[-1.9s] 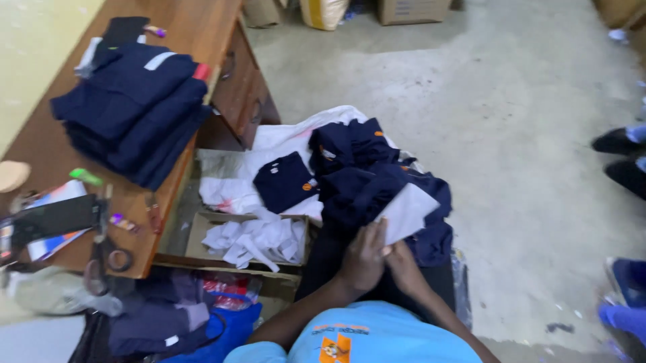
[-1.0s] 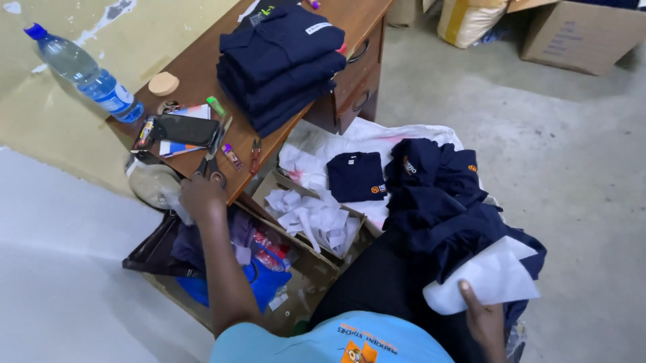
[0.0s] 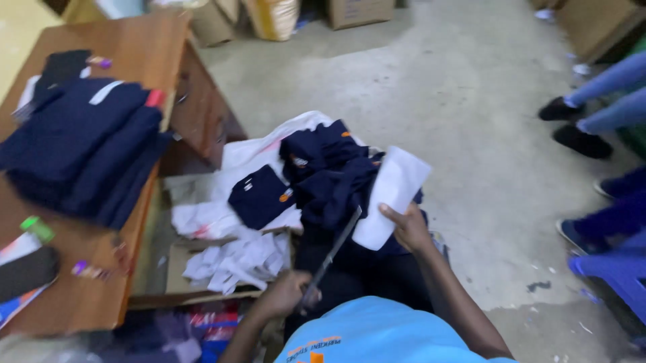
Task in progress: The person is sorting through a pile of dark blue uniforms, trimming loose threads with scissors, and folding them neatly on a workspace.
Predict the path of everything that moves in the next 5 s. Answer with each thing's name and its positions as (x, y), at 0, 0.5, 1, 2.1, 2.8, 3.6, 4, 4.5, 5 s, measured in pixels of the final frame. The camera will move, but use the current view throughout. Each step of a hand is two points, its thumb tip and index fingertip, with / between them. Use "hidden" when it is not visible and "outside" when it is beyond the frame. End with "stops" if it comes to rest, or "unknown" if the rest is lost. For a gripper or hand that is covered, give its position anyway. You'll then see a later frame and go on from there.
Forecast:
large black-handled scissors: (323, 269) (335, 268) (347, 256) (355, 245) (340, 239) (355, 251) (359, 258) (351, 256) (342, 260)
white embroidery backing sheet: (392, 197) (396, 197) (399, 207) (383, 228) (393, 234) (407, 234) (400, 242) (396, 241) (402, 230)
navy uniform T-shirt: (343, 200) (342, 198) (345, 200) (351, 198) (355, 196) (357, 202) stops
left hand: (317, 293)/(308, 294) (323, 307)/(324, 299) (335, 290)/(335, 290) (351, 280)/(347, 280) (306, 254)/(312, 238) (334, 277)/(333, 277) (334, 286)/(335, 286) (312, 273)/(322, 262) (322, 291)/(322, 287)
right hand: (383, 206)/(382, 197) (386, 206)/(383, 196) (380, 223)/(383, 220) (373, 249)/(375, 235) (395, 221)/(385, 219) (402, 232)/(394, 234) (392, 244)/(382, 242) (406, 209)/(381, 212) (400, 228)/(400, 237)

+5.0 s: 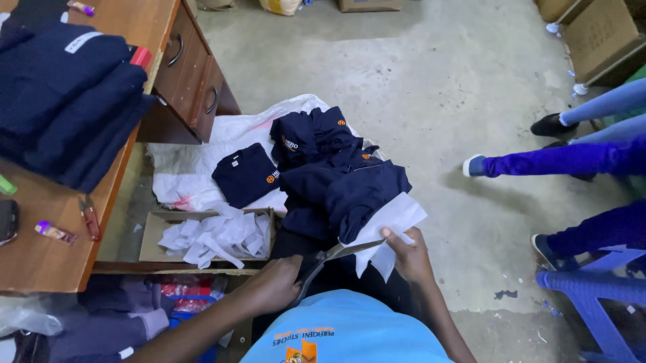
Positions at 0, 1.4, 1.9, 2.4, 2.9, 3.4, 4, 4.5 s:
large black-handled scissors: (322, 256) (330, 252) (322, 238) (326, 245) (316, 253) (153, 224) (31, 283) (15, 249)
white embroidery backing sheet: (387, 232) (361, 249) (354, 256) (344, 242) (333, 245) (347, 264) (334, 292) (282, 268)
left hand: (298, 284)/(299, 280) (307, 277)/(306, 280) (284, 253)/(292, 242) (299, 285)/(295, 285) (298, 291)/(292, 296) (163, 238)/(142, 231) (45, 299)/(38, 316) (206, 248)/(224, 231)
right hand: (384, 230)/(383, 239) (356, 261)/(357, 253) (374, 252)/(364, 240) (338, 255)/(352, 266) (332, 259)/(342, 268) (355, 258)/(352, 249) (341, 245)/(340, 259) (303, 222)/(297, 228)

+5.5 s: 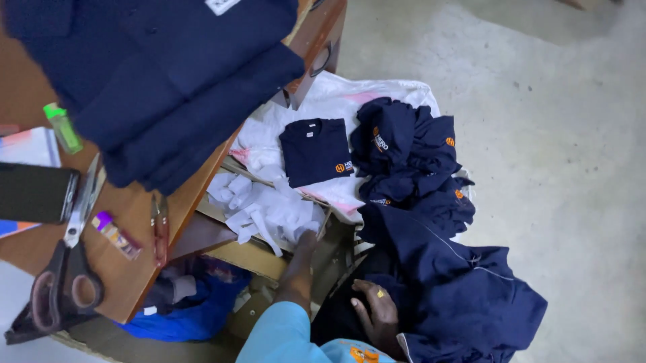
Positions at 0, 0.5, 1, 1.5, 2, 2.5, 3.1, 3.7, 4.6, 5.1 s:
navy uniform T-shirt: (459, 292) (459, 292) (443, 297) (468, 319) (486, 323) (482, 308) (444, 265) (421, 241) (554, 96) (443, 201)
left hand: (321, 235)/(321, 223) (348, 222)/(346, 226) (423, 339)/(440, 328) outside (465, 359)/(475, 361) (476, 352)/outside (394, 259)/(401, 273) (353, 243)/(350, 244) (414, 104)/(397, 91) (354, 127)/(356, 112)
right hand: (355, 299)/(354, 287) (360, 341)/(353, 331) outside/(462, 346) (448, 342)/(447, 328) (471, 353)/(470, 335) outside/(507, 355) (491, 324)/(500, 316) (523, 304)/(522, 298) outside (641, 259)/(625, 245)

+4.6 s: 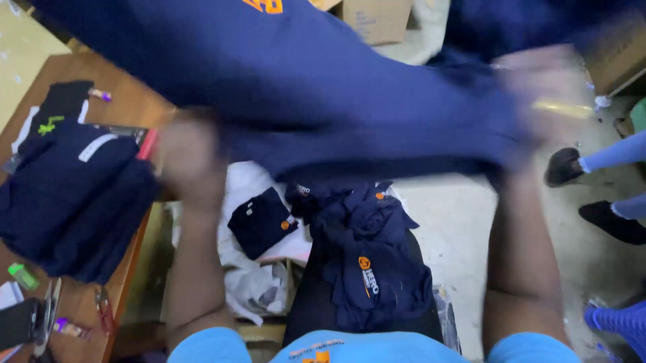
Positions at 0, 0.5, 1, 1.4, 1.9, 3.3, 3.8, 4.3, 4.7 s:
navy uniform T-shirt: (333, 101) (342, 195) (274, 150) (321, 223) (393, 270) (370, 254) (356, 257) (382, 258) (376, 263)
left hand: (220, 139)/(211, 138) (237, 174)/(235, 166) (197, 149)/(180, 133) (343, 118)/(353, 98) (396, 248)/(399, 247) (270, 257)/(276, 250) (200, 246)/(202, 248) (305, 291)/(308, 269) (298, 277)/(304, 269)
right hand: (478, 113)/(475, 102) (460, 159)/(450, 156) (377, 219)/(372, 207) (412, 316)/(398, 304) (482, 316)/(479, 311) (450, 291)/(449, 288) (461, 293)/(453, 281) (463, 238)/(450, 232) (454, 295)/(455, 297)

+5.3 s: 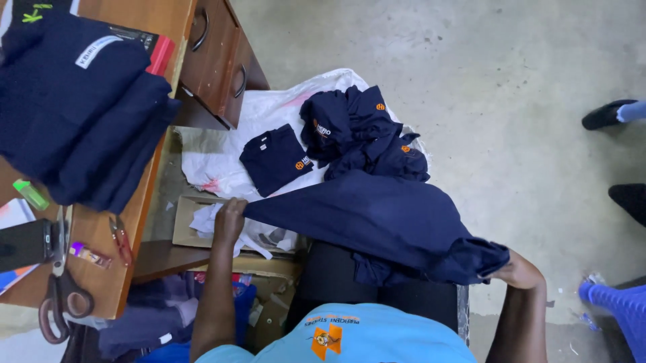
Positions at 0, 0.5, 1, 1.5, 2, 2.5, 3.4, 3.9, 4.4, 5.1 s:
navy uniform T-shirt: (376, 220) (365, 192) (388, 176) (383, 213) (386, 244) (392, 233) stops
loose white thread: hidden (479, 206) (479, 206) (479, 206) (479, 206) (479, 206) (626, 302) hidden hidden (310, 255)
left hand: (241, 208)/(249, 200) (259, 162)/(261, 157) (276, 138)/(266, 134) (230, 193)/(227, 183) (244, 240)/(239, 232) (279, 239)/(275, 230) (456, 238)/(454, 234) (176, 229)/(181, 227) (337, 239)/(338, 238) (308, 219)/(310, 215)
right hand: (481, 274)/(472, 247) (492, 201)/(466, 210) (522, 190)/(520, 196) (530, 239)/(540, 242) (502, 288)/(508, 289) (483, 284)/(487, 282) (498, 269)/(491, 268) (450, 256)/(442, 258) (356, 297)/(356, 295) (340, 223)/(338, 210)

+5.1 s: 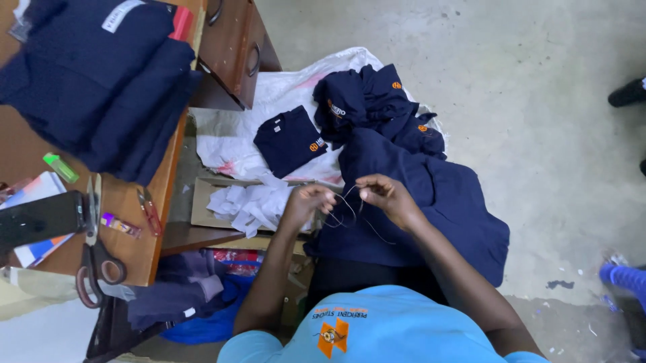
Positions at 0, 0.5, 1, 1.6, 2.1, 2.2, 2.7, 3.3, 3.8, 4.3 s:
navy uniform T-shirt: (424, 212) (424, 212) (424, 212) (424, 212) (406, 208) (402, 205) (403, 206) (415, 196) (394, 211) (403, 197)
loose white thread: (349, 210) (327, 215) hidden hidden hidden hidden hidden hidden hidden hidden
left hand: (329, 194)/(330, 191) (205, 177)/(206, 176) (282, 190)/(282, 189) (365, 187)/(368, 177) (476, 176)/(469, 169) (492, 219)/(487, 219) (456, 242)/(456, 234) (427, 208)/(429, 195) (368, 130)/(366, 133) (342, 129)/(340, 119)
right hand: (362, 197)/(360, 184) (386, 215)/(385, 212) (376, 240)/(373, 232) (403, 239)/(395, 239) (497, 224)/(467, 223) (513, 223)/(479, 229) (479, 237)/(484, 241) (488, 188)/(492, 181) (446, 137)/(453, 148) (518, 115)/(521, 115)

